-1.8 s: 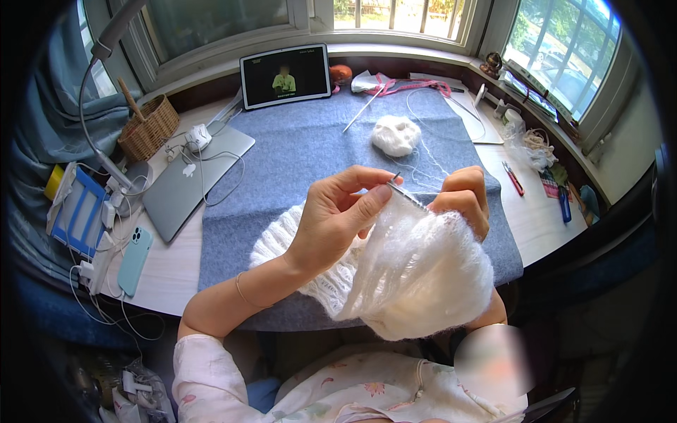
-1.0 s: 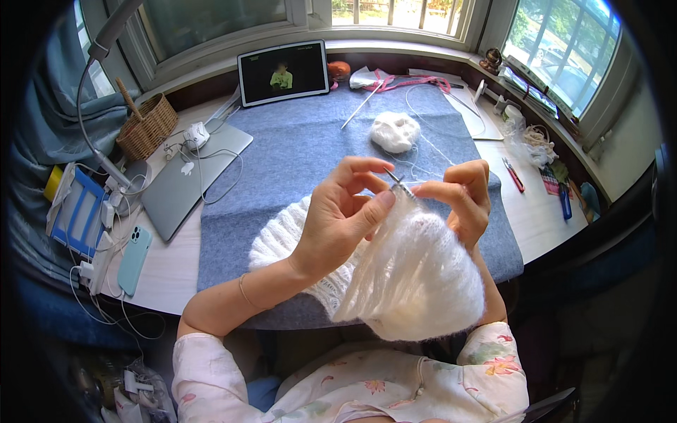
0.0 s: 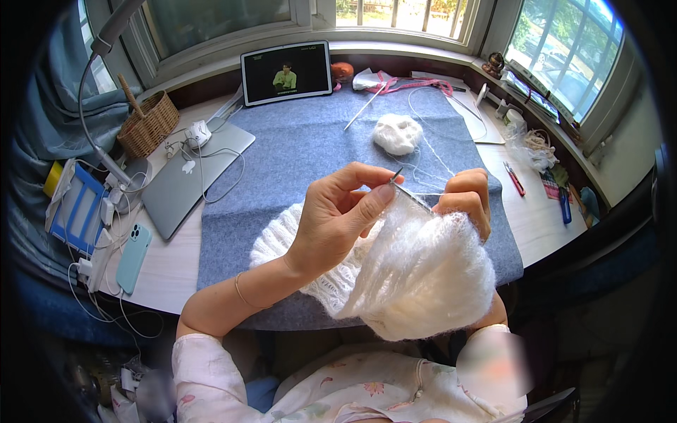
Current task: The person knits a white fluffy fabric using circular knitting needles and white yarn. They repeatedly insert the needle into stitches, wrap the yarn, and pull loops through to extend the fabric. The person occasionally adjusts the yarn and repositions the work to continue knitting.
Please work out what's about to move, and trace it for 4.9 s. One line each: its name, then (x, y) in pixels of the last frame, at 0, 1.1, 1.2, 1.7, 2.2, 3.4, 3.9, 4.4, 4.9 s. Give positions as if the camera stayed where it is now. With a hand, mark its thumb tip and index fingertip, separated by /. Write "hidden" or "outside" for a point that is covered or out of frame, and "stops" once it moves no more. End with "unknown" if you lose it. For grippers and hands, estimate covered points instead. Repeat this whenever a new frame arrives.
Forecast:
white fluffy knitted fabric: (409, 271) (414, 271) (414, 271) (411, 274) (409, 268) (399, 272) (401, 274) (397, 275) (397, 278)
circular knitting needles: (405, 190) (405, 199) (406, 199) (409, 202) (422, 185) (419, 198) (419, 198) (416, 197) (414, 202)
left hand: (390, 195)/(396, 183) (394, 204)/(410, 175) (394, 203)/(409, 177) (405, 219)/(414, 194) (386, 211)/(409, 190) (375, 219)/(401, 200) (377, 215)/(398, 199) (372, 211)/(401, 195) (392, 221)/(402, 207)
right hand: (417, 214)/(438, 210) (399, 231)/(415, 203) (399, 232)/(415, 204) (402, 227)/(422, 207) (413, 221)/(440, 202) (403, 226)/(437, 210) (403, 226)/(436, 210) (402, 227)/(434, 209) (396, 228)/(422, 194)

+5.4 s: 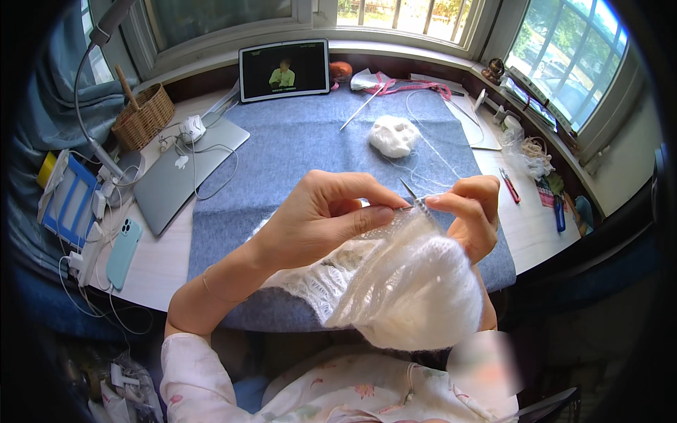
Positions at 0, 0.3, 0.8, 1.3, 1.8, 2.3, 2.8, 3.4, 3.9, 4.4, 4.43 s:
circular knitting needles: (417, 201) (412, 194) (408, 204) (413, 206) (412, 207) (410, 197) (421, 205) (403, 201) (407, 212) (408, 194) (409, 196)
left hand: (389, 222)/(405, 210) (384, 211)/(399, 190) (383, 213)/(403, 198) (392, 225)/(406, 214) (390, 227)/(406, 212) (392, 214)/(411, 196) (393, 229)/(404, 216) (385, 209)/(397, 196) (393, 229)/(405, 222) (390, 209)/(397, 197) (393, 214)/(400, 201)
right hand: (407, 234)/(433, 199) (409, 237)/(431, 205) (402, 238)/(425, 208) (397, 227)/(421, 176) (395, 239)/(417, 187) (403, 230)/(420, 203) (408, 233)/(436, 215) (411, 237)/(434, 220) (398, 241)/(408, 192) (403, 229)/(421, 197) (402, 227)/(421, 193)

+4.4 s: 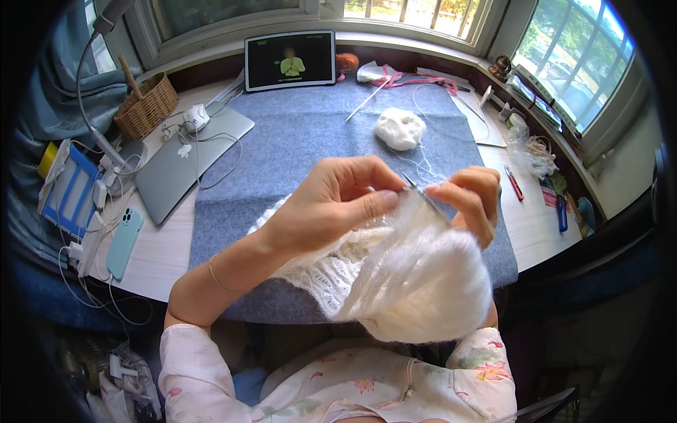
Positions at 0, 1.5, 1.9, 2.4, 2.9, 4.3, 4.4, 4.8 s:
circular knitting needles: (416, 187) (417, 188) (418, 203) (407, 203) (417, 201) (413, 186) (415, 190) (413, 185)
left hand: (400, 205)/(407, 192) (405, 207)/(411, 193) (408, 215)/(422, 197) (393, 203)/(393, 199) (407, 220)/(426, 193) (401, 201)/(403, 192) (404, 208)/(407, 199) (401, 204)/(406, 185)
right hand: (408, 218)/(428, 185) (406, 222)/(436, 187) (408, 222)/(434, 207) (398, 231)/(412, 216) (410, 229)/(426, 213) (414, 218)/(435, 206) (405, 220)/(430, 197) (408, 225)/(437, 195)

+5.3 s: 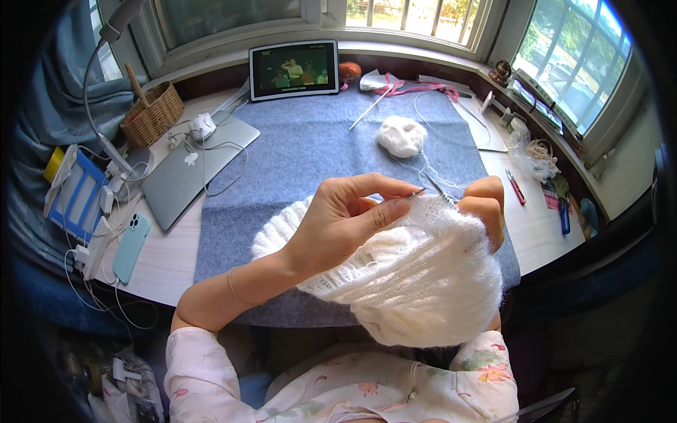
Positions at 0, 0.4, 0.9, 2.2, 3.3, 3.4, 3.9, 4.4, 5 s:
white fluffy knitted fabric: (410, 275) (406, 274) (402, 283) (410, 275) (413, 277) (415, 277) (413, 279) (395, 280) (371, 280)
circular knitting needles: (432, 188) (409, 189) (420, 205) (430, 193) (413, 195) (413, 198) (426, 201) (390, 192) (344, 195)
left hand: (404, 210)/(414, 198) (396, 197)/(406, 189) (407, 219)/(414, 208) (401, 215)/(409, 202) (398, 211)/(403, 192) (401, 211)/(407, 195) (403, 212)/(421, 200) (381, 187)/(385, 196) (335, 194)/(342, 202)
right hand: (427, 219)/(451, 210) (417, 226)/(438, 215) (406, 237)/(425, 185) (425, 227)/(452, 215) (409, 235)/(432, 205) (408, 236)/(428, 211) (418, 225)/(442, 217) (394, 223)/(400, 203) (356, 223)/(363, 210)

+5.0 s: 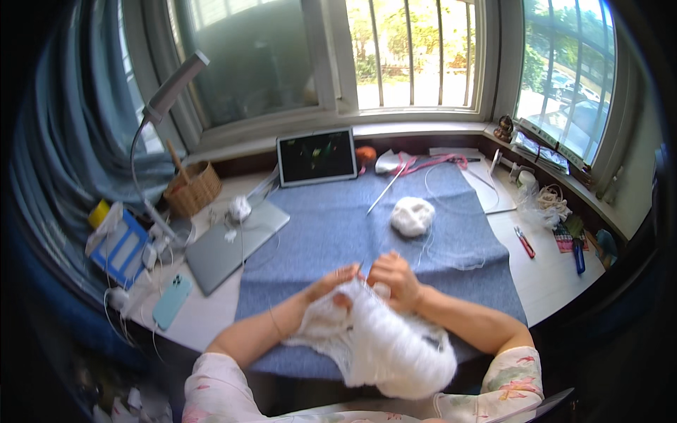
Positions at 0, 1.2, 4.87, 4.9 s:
white fluffy knitted fabric: (383, 341) (386, 343) (362, 356) (361, 358)
circular knitting needles: (360, 272) (363, 272) (351, 320) (353, 325)
left hand: (353, 270)/(358, 277) (357, 272)/(365, 279) (334, 317)/(343, 312) (334, 320)/(344, 315)
right hand: (369, 294)/(375, 284) (370, 293)/(373, 285) (428, 160)/(429, 189) (423, 183)/(414, 225)

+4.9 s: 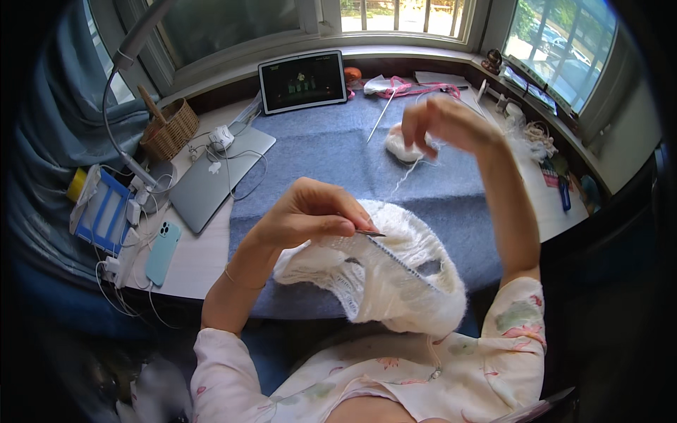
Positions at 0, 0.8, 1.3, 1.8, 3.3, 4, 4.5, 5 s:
white fluffy knitted fabric: (383, 273) (378, 261) (400, 271) (404, 249) (381, 263) (389, 210) (358, 200) (337, 254)
circular knitting needles: (371, 235) (363, 187) (379, 201) (399, 168) (391, 166) (401, 92) (406, 69) (352, 181)
left hand: (351, 231)/(361, 225) (361, 188)/(363, 190) (363, 204)/(367, 205) (385, 181)/(389, 161) (377, 178)/(374, 149) (310, 120)/(350, 146) (231, 167)/(230, 167) (340, 191)/(317, 194)
right hand: (435, 91)/(422, 134) (379, 204)/(379, 189) (390, 220)/(391, 198) (398, 195)/(410, 177) (388, 168)/(399, 165) (490, 83)/(472, 88) (559, 84)/(528, 84) (372, 183)/(374, 178)

